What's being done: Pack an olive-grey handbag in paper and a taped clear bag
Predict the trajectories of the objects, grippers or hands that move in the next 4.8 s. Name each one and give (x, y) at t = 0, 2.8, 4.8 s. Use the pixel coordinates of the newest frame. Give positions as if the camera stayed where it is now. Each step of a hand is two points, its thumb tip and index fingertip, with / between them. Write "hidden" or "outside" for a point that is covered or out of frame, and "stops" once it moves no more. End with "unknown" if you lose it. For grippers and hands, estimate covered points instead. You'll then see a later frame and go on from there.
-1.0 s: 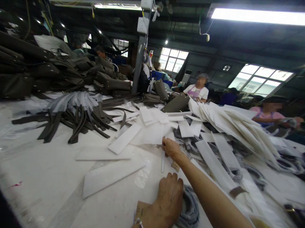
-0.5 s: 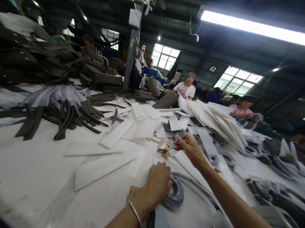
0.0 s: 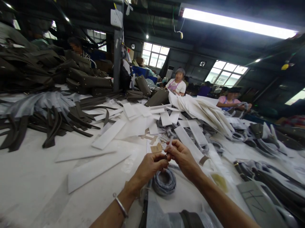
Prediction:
coiled paper-wrapped bag strap: (164, 181) (164, 174) hidden
left hand: (169, 163)/(171, 162) (160, 163)/(159, 162) outside
right hand: (168, 146)/(167, 145) (160, 163)/(161, 158) unknown

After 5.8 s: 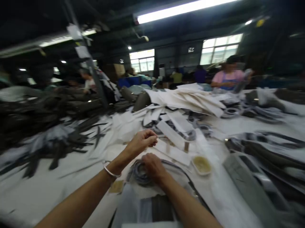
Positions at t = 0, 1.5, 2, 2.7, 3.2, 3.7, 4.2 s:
narrow white paper band: hidden (134, 164) (137, 160) (140, 168) (140, 165) (142, 171) (138, 168)
left hand: (156, 141)/(156, 142) (138, 156)/(137, 160) (136, 153)/(136, 157) (137, 166)/(139, 164) (140, 174)/(140, 171) (140, 173)/(142, 170) (137, 171)/(141, 167)

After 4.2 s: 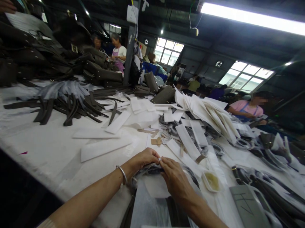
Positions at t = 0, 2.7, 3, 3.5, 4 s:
coiled paper-wrapped bag strap: (153, 169) (158, 164) (160, 164) (156, 165) (156, 166)
piece of clear tape: hidden hidden outside (165, 163) hidden
left hand: (159, 164)/(161, 161) (163, 157)/(161, 154) (161, 160)/(162, 157) stops
right hand: (165, 170)/(158, 162) outside outside (165, 162)/(170, 151) (163, 160)/(168, 153)

